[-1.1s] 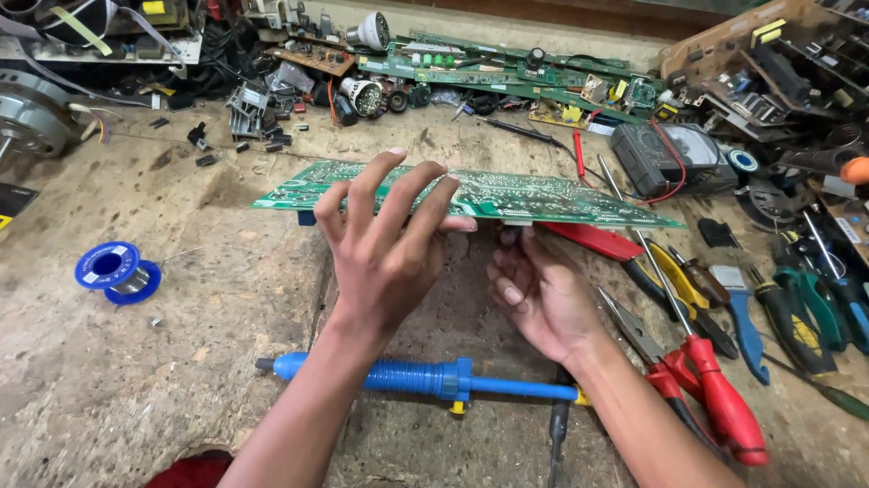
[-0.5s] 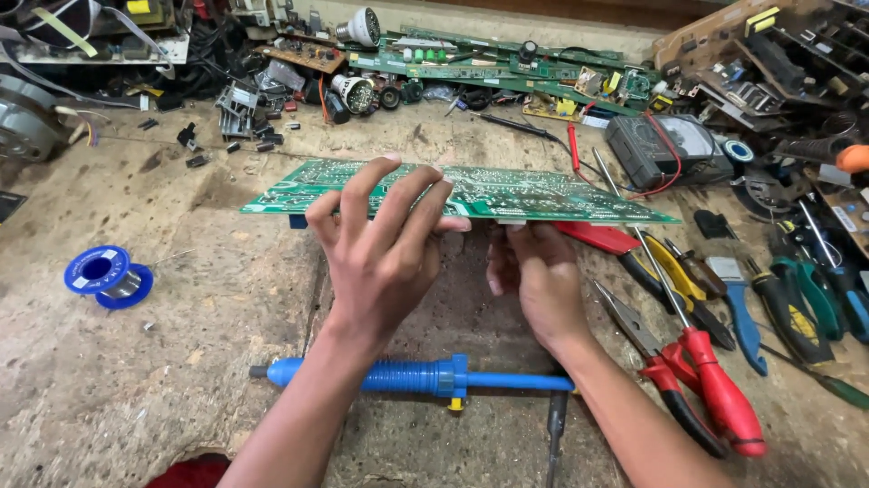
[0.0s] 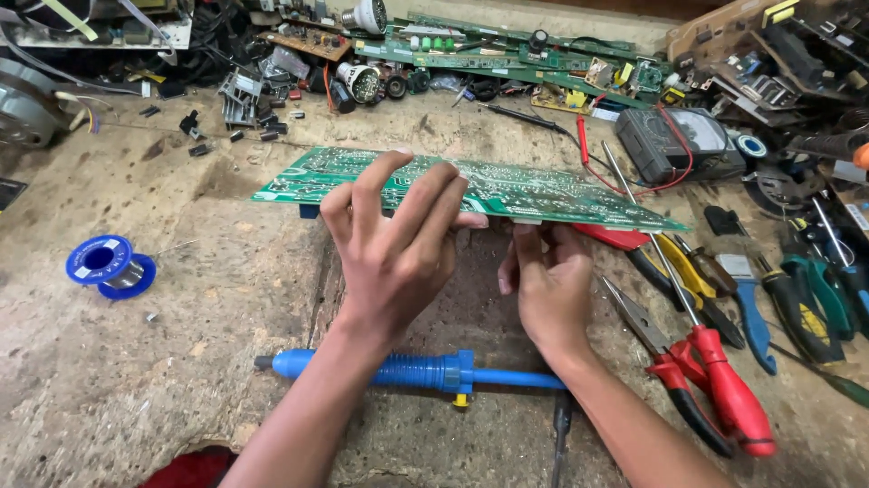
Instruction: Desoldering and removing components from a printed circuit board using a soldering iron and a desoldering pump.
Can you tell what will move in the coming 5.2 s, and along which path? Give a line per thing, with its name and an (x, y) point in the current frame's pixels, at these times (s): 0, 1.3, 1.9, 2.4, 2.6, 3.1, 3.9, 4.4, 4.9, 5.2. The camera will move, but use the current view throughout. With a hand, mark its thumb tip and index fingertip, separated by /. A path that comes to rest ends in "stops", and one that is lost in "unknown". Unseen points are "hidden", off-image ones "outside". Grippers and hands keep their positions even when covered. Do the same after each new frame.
large green printed circuit board: (471, 190) (474, 194) (465, 188) (478, 194) (477, 198) (479, 229) (478, 228) (472, 234) (477, 236) (483, 227)
small black electronic component: hidden hidden hidden (632, 318) (639, 264) (608, 260) hidden hidden hidden hidden
left hand: (486, 201)/(462, 180) (499, 204)/(472, 186) (429, 192)/(453, 181) (505, 215)/(488, 208) (505, 244)/(514, 231) (566, 320)/(550, 268) (327, 186)/(325, 176) (331, 209)/(300, 180) (409, 378)/(351, 274) (326, 333)/(299, 260)
right hand: (519, 225)/(512, 246) (519, 231)/(518, 239) (498, 250)/(500, 257) (637, 330)/(634, 339) (651, 283)/(644, 290) (612, 273)/(617, 282) (552, 271)/(547, 251) (587, 242)/(610, 212) (597, 277)/(630, 196) (609, 272)/(665, 189)

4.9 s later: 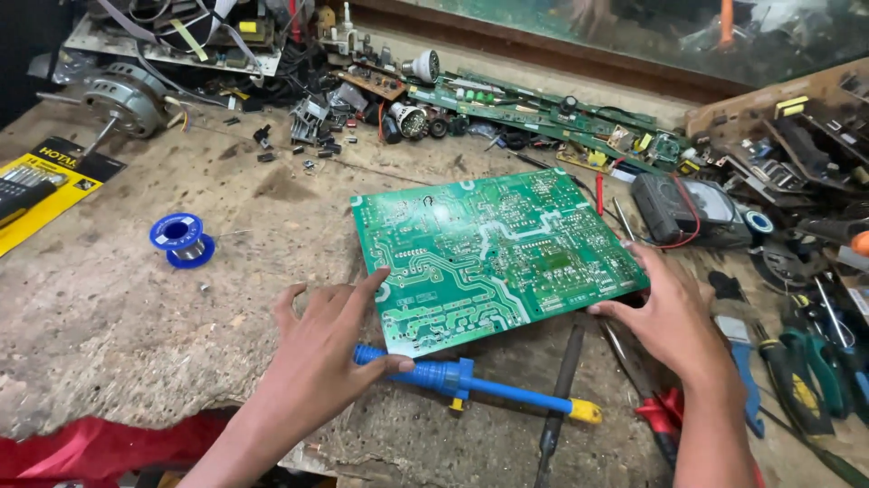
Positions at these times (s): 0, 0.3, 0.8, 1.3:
large green printed circuit board: (492, 255) (497, 244) (497, 221) (493, 225)
left hand: (416, 364)/(381, 268) (361, 301)/(345, 246) (320, 168)/(331, 155) (316, 167)/(327, 157)
right hand: (592, 307)/(629, 241) (601, 300)/(657, 236) (624, 259)/(678, 250) (620, 267)/(668, 247)

